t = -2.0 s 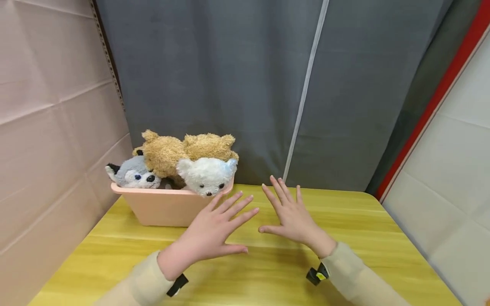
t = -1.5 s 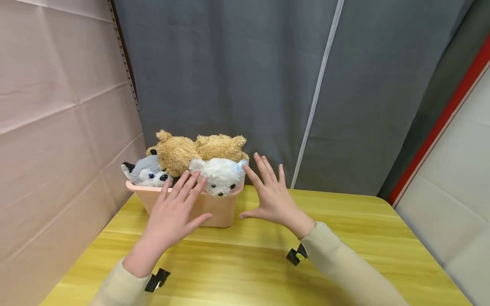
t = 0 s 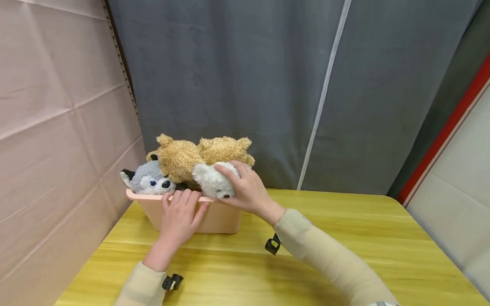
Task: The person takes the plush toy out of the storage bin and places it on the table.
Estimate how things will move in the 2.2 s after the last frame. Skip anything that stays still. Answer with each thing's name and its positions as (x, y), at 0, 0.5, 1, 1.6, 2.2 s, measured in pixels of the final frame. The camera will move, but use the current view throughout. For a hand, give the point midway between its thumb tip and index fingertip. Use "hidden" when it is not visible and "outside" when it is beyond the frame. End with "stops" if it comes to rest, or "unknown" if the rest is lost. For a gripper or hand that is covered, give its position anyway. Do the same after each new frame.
white teddy bear: (214, 182) (213, 180) (213, 178) (216, 169) (268, 126)
right hand: (215, 185) (213, 183) (216, 176) (228, 143) (290, 85)

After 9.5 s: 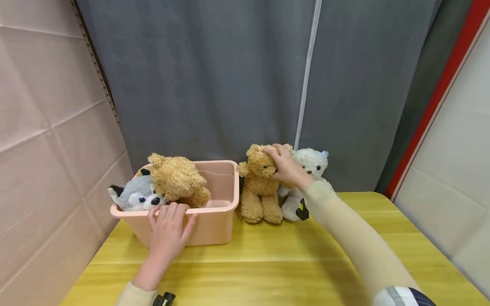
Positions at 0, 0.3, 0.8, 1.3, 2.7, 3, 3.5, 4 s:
right hand: (266, 165) (267, 165) (265, 168) (262, 165) (217, 156) (175, 184) (167, 186) (167, 172)

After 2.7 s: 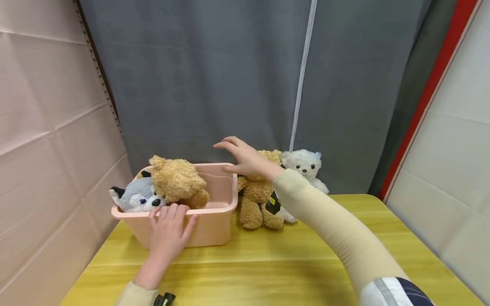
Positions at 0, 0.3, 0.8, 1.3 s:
right hand: (217, 158) (176, 184) (168, 187) (168, 173)

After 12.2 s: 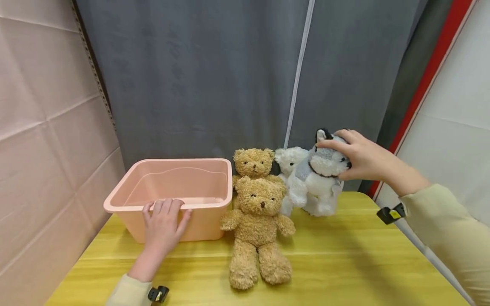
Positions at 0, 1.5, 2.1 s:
gray and white husky plush: (319, 176) (317, 227) (318, 228)
right hand: (330, 162) (319, 214) (318, 211)

